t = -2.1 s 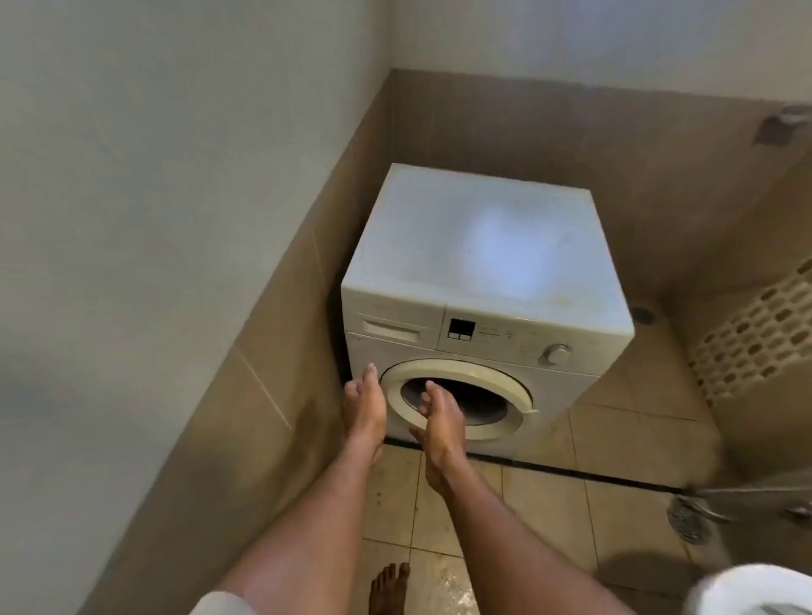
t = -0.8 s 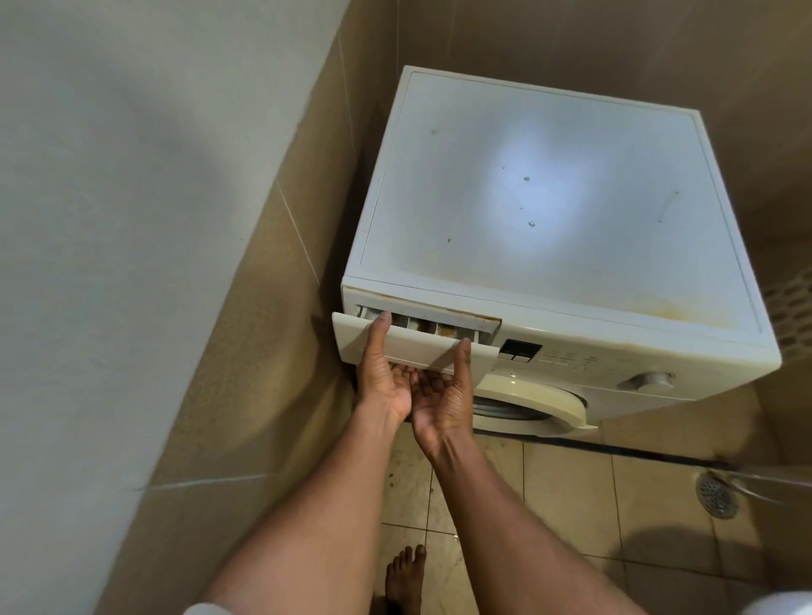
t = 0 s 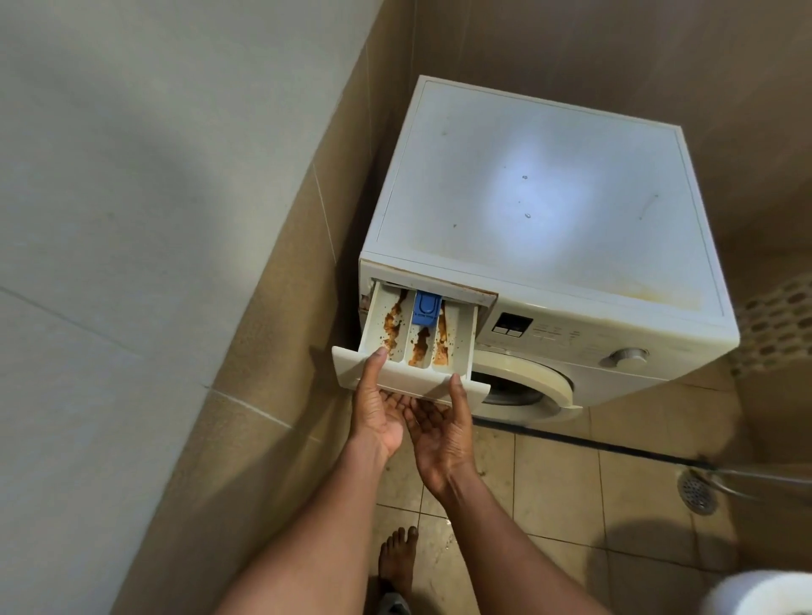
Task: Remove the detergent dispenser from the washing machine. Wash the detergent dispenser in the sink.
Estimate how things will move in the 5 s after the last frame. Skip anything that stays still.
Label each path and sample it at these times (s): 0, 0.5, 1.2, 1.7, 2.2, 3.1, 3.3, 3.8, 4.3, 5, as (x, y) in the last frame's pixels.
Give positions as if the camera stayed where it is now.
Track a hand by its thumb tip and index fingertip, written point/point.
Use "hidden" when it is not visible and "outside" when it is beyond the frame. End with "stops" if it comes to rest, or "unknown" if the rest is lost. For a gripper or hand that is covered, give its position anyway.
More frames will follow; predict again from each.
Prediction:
white detergent drawer with blue insert: (416, 337) (412, 339) (409, 334) (404, 371) (478, 487) hidden hidden hidden hidden hidden
left hand: (391, 358)/(394, 363) (411, 355)/(406, 364) (411, 363)/(407, 367) (401, 417)/(400, 412) (441, 544)/(447, 508) unknown
right hand: (453, 374)/(426, 382) (410, 335)/(414, 319) (410, 351)/(425, 308) (403, 396)/(421, 337) (501, 498)/(527, 460) unknown

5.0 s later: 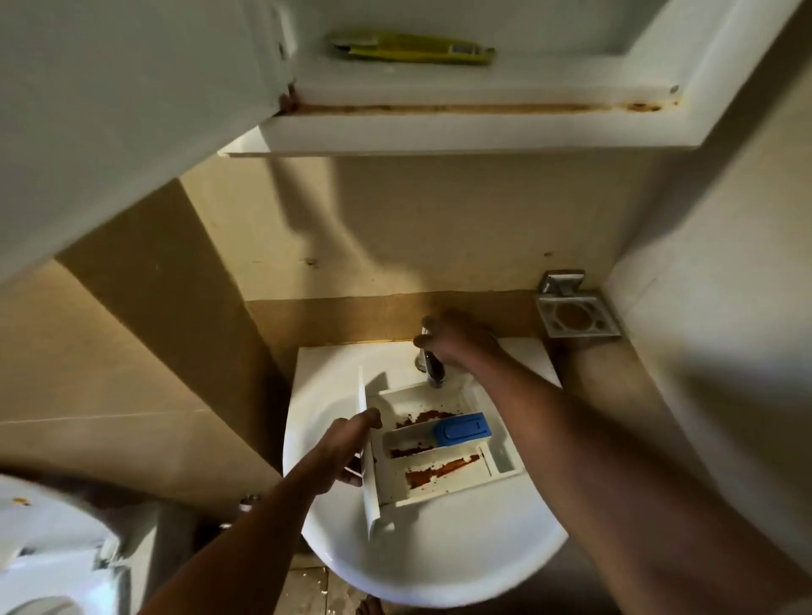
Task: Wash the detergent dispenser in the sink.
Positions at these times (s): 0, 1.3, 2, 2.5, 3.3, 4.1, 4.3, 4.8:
white detergent drawer with blue insert: (431, 448) (460, 439) (449, 446) (434, 449) (437, 451) (444, 451) (440, 444) (467, 472)
left hand: (377, 418)/(374, 435) (413, 432)/(415, 450) (399, 432)/(398, 457) (383, 453)/(385, 467) (460, 489)/(455, 492) (429, 501)/(468, 548) (455, 504)/(454, 548) (466, 496)/(478, 501)
right hand: (417, 336)/(427, 332) (450, 338)/(443, 326) (450, 330)/(442, 321) (449, 333)/(443, 323) (471, 462)/(488, 483) (507, 453)/(482, 437) (502, 437)/(479, 428) (486, 413)/(485, 416)

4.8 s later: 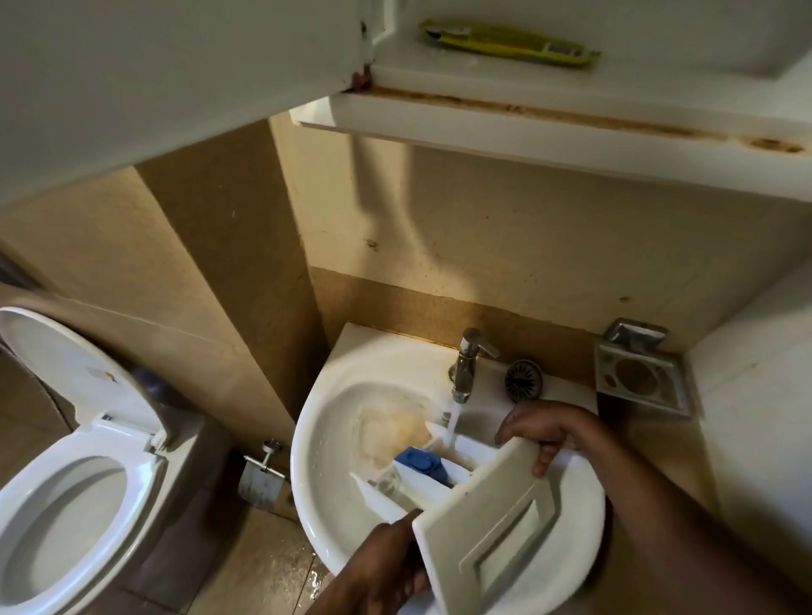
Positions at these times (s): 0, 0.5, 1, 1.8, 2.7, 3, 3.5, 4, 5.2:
white detergent drawer with blue insert: (459, 497) (444, 473) (445, 487) (448, 477) (444, 481) (443, 475) (446, 477) (439, 490) (443, 492)
left hand: (447, 520)/(459, 530) (467, 538)/(453, 524) (388, 518)/(400, 509) (406, 500)/(414, 465) (396, 485)/(411, 453) (396, 486)/(412, 456) (393, 487)/(413, 463) (385, 475)/(386, 474) (336, 429)/(396, 469)
right hand: (500, 446)/(501, 449) (511, 451)/(501, 439) (513, 543)/(513, 534) (524, 543)/(510, 529) (507, 543)/(491, 516) (513, 536)/(500, 518) (512, 540)/(496, 517) (499, 520)/(517, 514) (500, 474)/(484, 456)

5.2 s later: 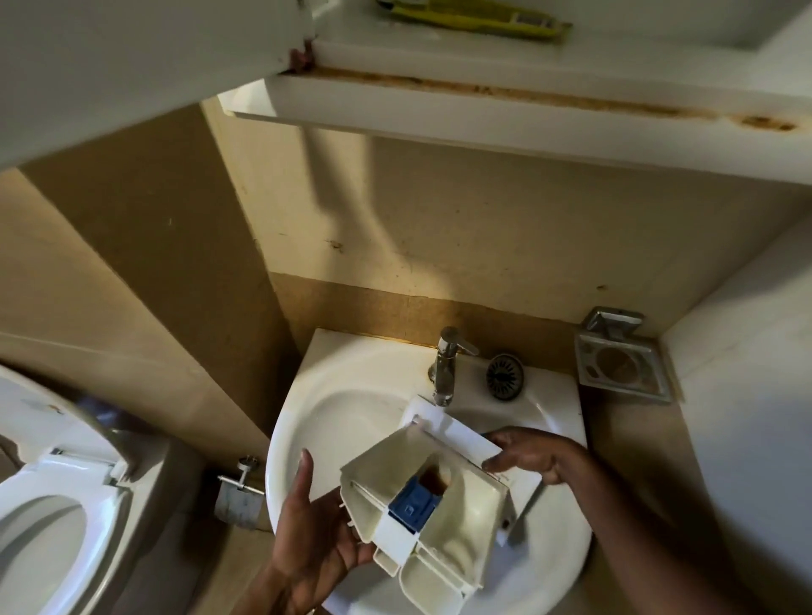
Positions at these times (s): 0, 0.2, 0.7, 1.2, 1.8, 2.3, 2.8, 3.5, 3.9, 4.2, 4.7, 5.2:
white detergent drawer with blue insert: (431, 502) (425, 480) (440, 474) (438, 473) (443, 513) (481, 512) (495, 498) (401, 482) (351, 485) (368, 492) (385, 489) (399, 476)
left hand: (312, 451)/(380, 485) (367, 453)/(388, 464) (392, 487)/(409, 479) (388, 484)/(404, 477) (378, 480)/(387, 478) (438, 455)/(449, 445) (447, 448)/(450, 435) (358, 443)/(351, 447) (295, 501)/(312, 507) (323, 541)/(337, 523) (326, 518)/(328, 531) (343, 498)/(358, 508)
right hand: (488, 475)/(470, 457) (466, 435)/(457, 424) (465, 404)/(471, 397) (469, 407)/(472, 405) (512, 500)/(533, 503) (516, 504)/(534, 462) (490, 505)/(552, 437) (435, 508)/(356, 431) (394, 421)/(334, 401) (445, 442)/(436, 437) (415, 417)/(416, 408) (439, 423)/(433, 413)

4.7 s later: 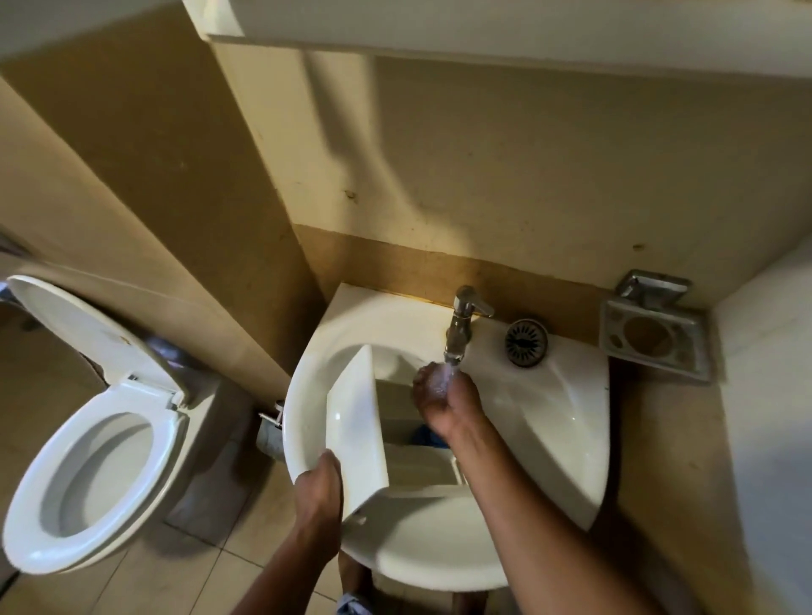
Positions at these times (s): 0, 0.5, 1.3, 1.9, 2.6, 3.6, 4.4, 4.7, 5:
white detergent drawer with blue insert: (391, 437) (405, 427) (392, 424) (384, 426) (382, 426) (377, 418) (376, 407) (407, 435) (407, 445)
left hand: (331, 455)/(335, 468) (349, 440)/(364, 451) (322, 414)/(347, 436) (314, 424)/(336, 445) (306, 422)/(331, 457) (337, 426)/(341, 444) (336, 420)/(354, 437) (336, 427)/(356, 443) (345, 416)/(358, 434)
right hand: (424, 373)/(425, 364) (450, 382)/(444, 371) (439, 379)/(435, 372) (441, 388)/(439, 374) (455, 382)/(442, 379) (430, 400)/(418, 393) (425, 421)/(398, 407) (460, 442)/(469, 411) (427, 478)/(447, 450)

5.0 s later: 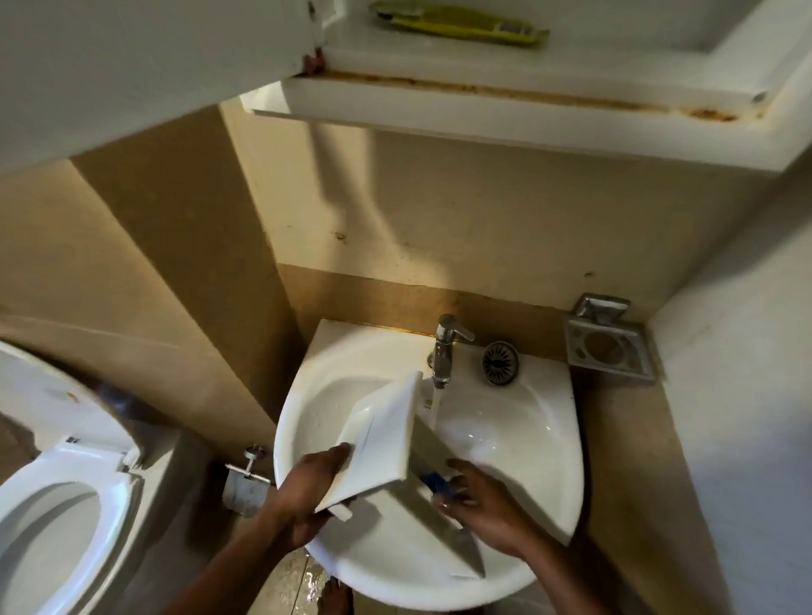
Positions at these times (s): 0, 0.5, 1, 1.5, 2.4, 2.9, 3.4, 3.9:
white detergent drawer with blue insert: (409, 469) (444, 449) (444, 467) (434, 463) (398, 478) (459, 473) (482, 480) (485, 482)
left hand: (348, 447)/(359, 464) (436, 437)/(446, 438) (471, 406)/(473, 406) (364, 395)/(365, 425) (390, 436)/(377, 460) (427, 435)/(439, 455) (433, 411)/(422, 411) (443, 396)/(448, 405)
right hand: (432, 498)/(442, 471) (424, 515)/(493, 469) (460, 503)/(470, 463) (472, 496)/(466, 455) (396, 453)/(415, 481) (454, 450)/(530, 468) (491, 467)/(541, 480) (487, 467)/(538, 490)

